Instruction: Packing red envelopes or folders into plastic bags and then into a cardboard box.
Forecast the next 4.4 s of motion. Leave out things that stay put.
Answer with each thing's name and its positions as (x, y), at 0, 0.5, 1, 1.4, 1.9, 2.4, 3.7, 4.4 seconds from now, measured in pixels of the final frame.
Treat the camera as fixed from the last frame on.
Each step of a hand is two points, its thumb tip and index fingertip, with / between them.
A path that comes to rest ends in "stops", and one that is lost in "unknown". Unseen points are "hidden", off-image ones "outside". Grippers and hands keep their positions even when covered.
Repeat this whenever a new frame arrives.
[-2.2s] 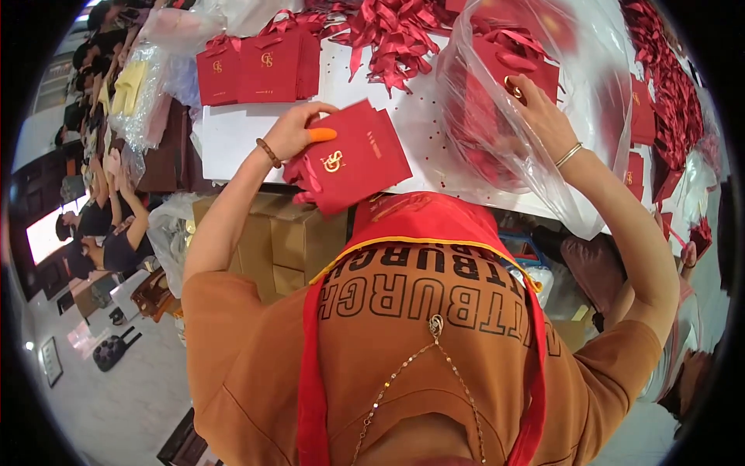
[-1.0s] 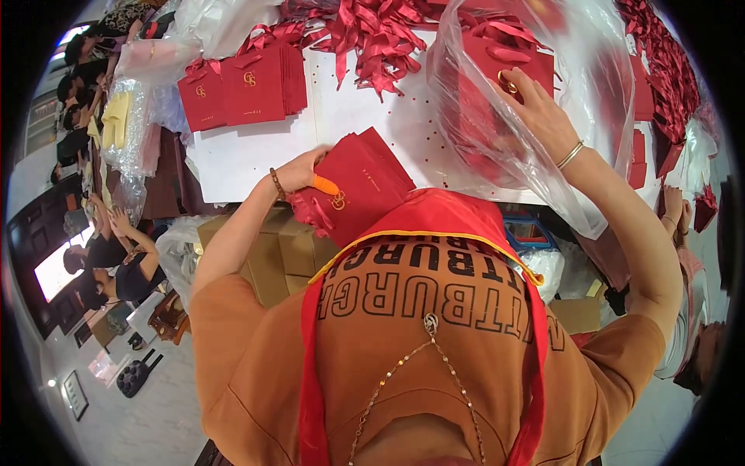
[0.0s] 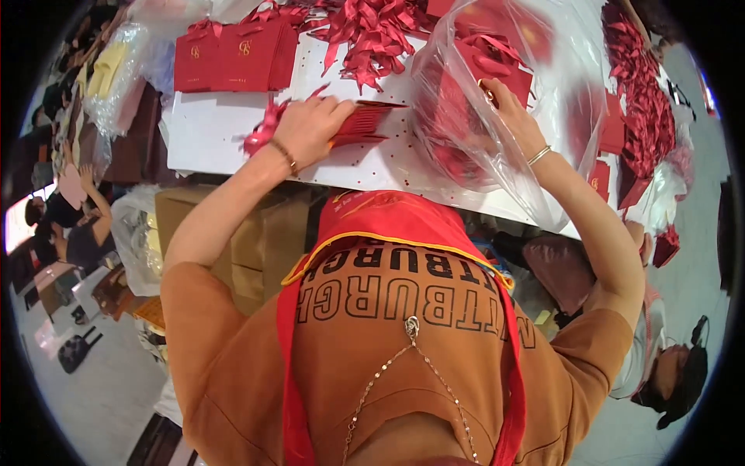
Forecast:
stack of red gift bags: (343, 122) (370, 119) (375, 116) (371, 116) (382, 113) (377, 113) (291, 101) (313, 61)
clear plastic bag holding red gift bags: (506, 105) (510, 94) (512, 97) (511, 96) (512, 97) (514, 93) (472, 92) (496, 90)
left hand: (336, 133)/(351, 105) (351, 157)/(378, 87) (363, 142)/(371, 79) (348, 132)/(356, 101) (358, 124)/(372, 89) (358, 125)/(359, 98) (321, 106)/(327, 95) (269, 58)/outside
right hand: (472, 137)/(472, 86) (475, 139)/(476, 87) (477, 138)/(477, 86) (475, 140)/(477, 86) (475, 139)/(475, 86) (474, 141)/(475, 88) (469, 108)/(456, 74) (472, 106)/(460, 76)

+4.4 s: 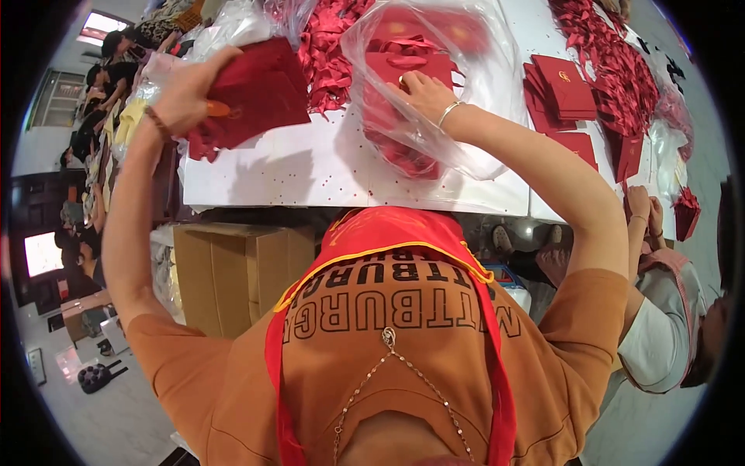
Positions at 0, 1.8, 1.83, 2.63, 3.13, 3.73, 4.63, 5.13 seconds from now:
stack of red gift bags: (250, 96) (394, 76) (394, 74) (400, 81) (404, 78) (408, 82) (411, 77) (405, 75)
clear plastic bag holding red gift bags: (431, 87) (447, 98) (447, 98) (444, 102) (447, 106) (457, 119) (468, 131) (452, 127)
left hand: (224, 99)/(240, 50) (347, 81)/(367, 78) (348, 80)/(369, 77) (374, 77)/(385, 78) (386, 77)/(396, 79) (400, 72)/(409, 73) (398, 78)/(403, 77) (399, 83)/(392, 82)
right hand: (414, 109)/(394, 85) (395, 114)/(392, 86) (395, 112)/(394, 84) (438, 133)/(449, 116) (448, 154)/(450, 139) (401, 200)/(404, 189) (484, 169)/(484, 159) (404, 106)/(401, 71)

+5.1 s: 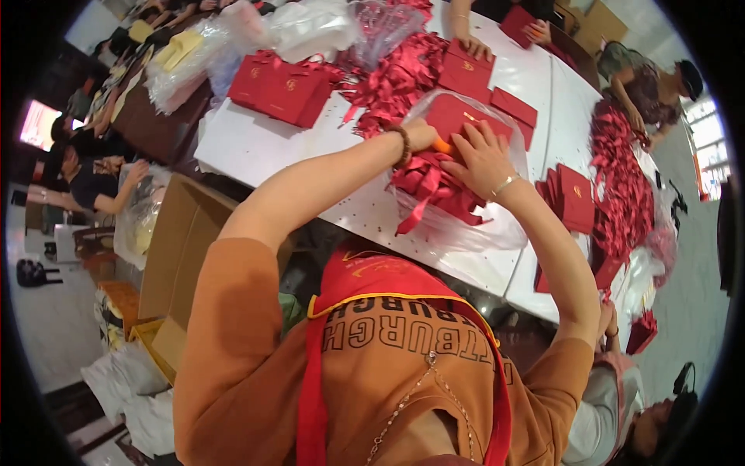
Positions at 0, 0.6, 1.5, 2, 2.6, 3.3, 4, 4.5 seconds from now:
stack of red gift bags: (298, 93) (298, 93) (303, 97) (303, 103) (335, 106) (311, 145) (308, 142) (314, 156)
left hand: (445, 144)/(437, 138) (440, 141)/(442, 126) (293, 99)/(294, 102) (296, 114)/(272, 111) (338, 129)/(295, 115) (296, 151)/(268, 155) (302, 132)/(287, 112) (313, 138)/(307, 129)

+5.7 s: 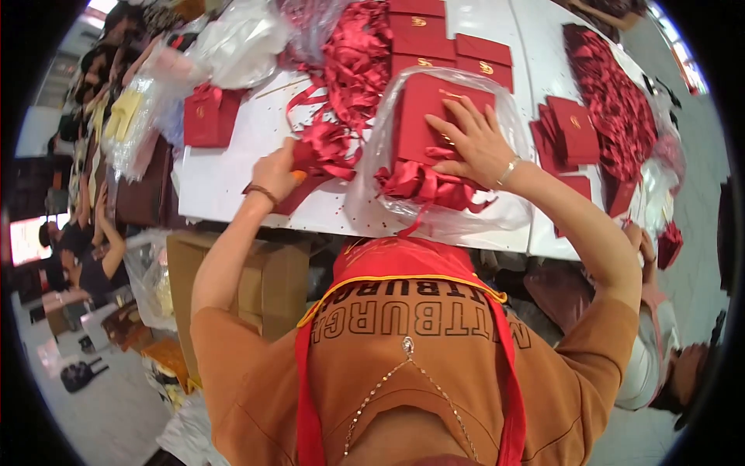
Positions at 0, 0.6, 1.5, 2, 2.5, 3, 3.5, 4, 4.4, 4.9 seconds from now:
stack of red gift bags: (440, 134) (430, 200) (427, 191) (424, 198) (424, 198) (424, 198) (424, 198) hidden hidden hidden
stack of red gift bags: (300, 172) (425, 98) (435, 115) (437, 122) (447, 128) (457, 133) stops
clear plastic bag holding red gift bags: (442, 169) (442, 169) (442, 169) (442, 169) (468, 180) (467, 171) (492, 171) (503, 116) (511, 104) (492, 112)
left hand: (304, 174)/(293, 146) (382, 63)/(395, 60) (403, 74)/(425, 89) (419, 84)/(430, 97) (439, 97)/(439, 91) (451, 107)/(442, 90) (449, 116)/(419, 82) (448, 118)/(406, 88) (454, 116)/(415, 87) (452, 116)/(410, 82)
right hand: (437, 167)/(432, 117) (435, 159)/(431, 115) (441, 169)/(433, 119) (491, 183)/(470, 150) (491, 112)/(485, 84) (488, 69)/(482, 62) (473, 84)/(471, 79) (477, 16)/(477, 24) (506, 24)/(498, 10) (429, 31)/(430, 26)

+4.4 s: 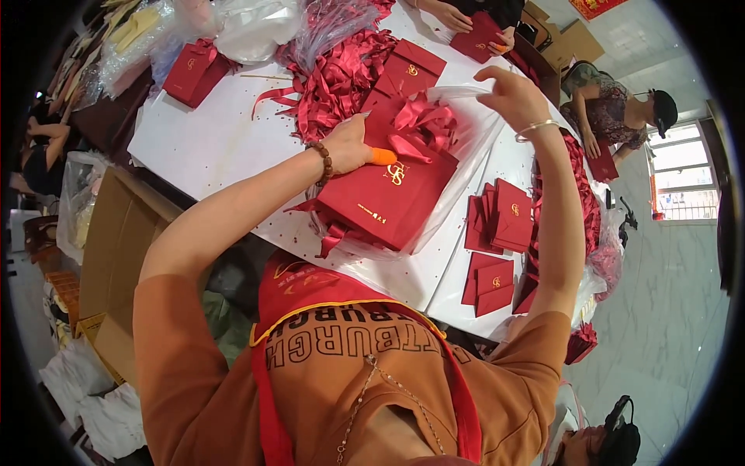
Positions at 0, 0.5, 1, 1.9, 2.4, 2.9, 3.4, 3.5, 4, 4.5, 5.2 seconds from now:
stack of red gift bags: (392, 181) (392, 180) (394, 178) (381, 160) (386, 157) (396, 166) (383, 160) (408, 178) (381, 173) (385, 170) (384, 180)
stack of red gift bags: (196, 73) (196, 73) (196, 73) (196, 73) (196, 73) (196, 73) (196, 73) (196, 73) (196, 73) (199, 78) (201, 101)
clear plastic bag holding red gift bags: (454, 169) (434, 171) (415, 152) (430, 223) (435, 207) (374, 207) (371, 182) (393, 197) (355, 179) (373, 166) (368, 177)
left hand: (394, 159)/(373, 123) (393, 160)/(372, 117) (394, 156)/(361, 125) (383, 138)/(380, 141) (387, 134)/(386, 138) (393, 136)/(386, 135) (379, 133)/(378, 131) (415, 154)/(408, 128) (259, 67)/(268, 50) (189, 75)/(189, 65) (186, 101)/(195, 72)
right hand: (483, 96)/(483, 82) (412, 78)/(416, 74) (421, 42)/(432, 39) (489, 258)/(474, 243) (354, 254)/(349, 247) (383, 251)/(392, 236) (357, 174)/(382, 148) (374, 193)/(410, 166) (363, 203)/(404, 165) (354, 202)/(399, 167) (364, 207)/(402, 168)

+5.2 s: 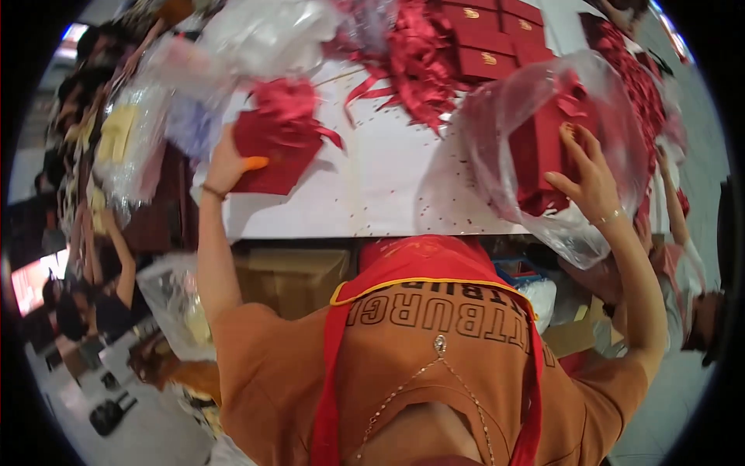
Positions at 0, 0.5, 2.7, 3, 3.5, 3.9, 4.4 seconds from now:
stack of red gift bags: (556, 146) (553, 146) hidden hidden hidden hidden (545, 135)
stack of red gift bags: (277, 146) (313, 162) (554, 138) (556, 139) (550, 140) (547, 139) (582, 129)
clear plastic bag holding red gift bags: (553, 151) (547, 154) (599, 221) stops
left hand: (263, 155)/(248, 122) (314, 174)/(293, 130) (589, 132)/(594, 156) (583, 133)/(605, 162) (575, 140)/(595, 151) (567, 135)/(595, 141) (601, 136)/(620, 120)
right hand: (551, 176)/(565, 130) (551, 174)/(564, 126) (538, 137)/(536, 117) (552, 166)/(555, 135) (618, 171)/(601, 145) (562, 208)/(622, 153) (576, 190)/(611, 163)

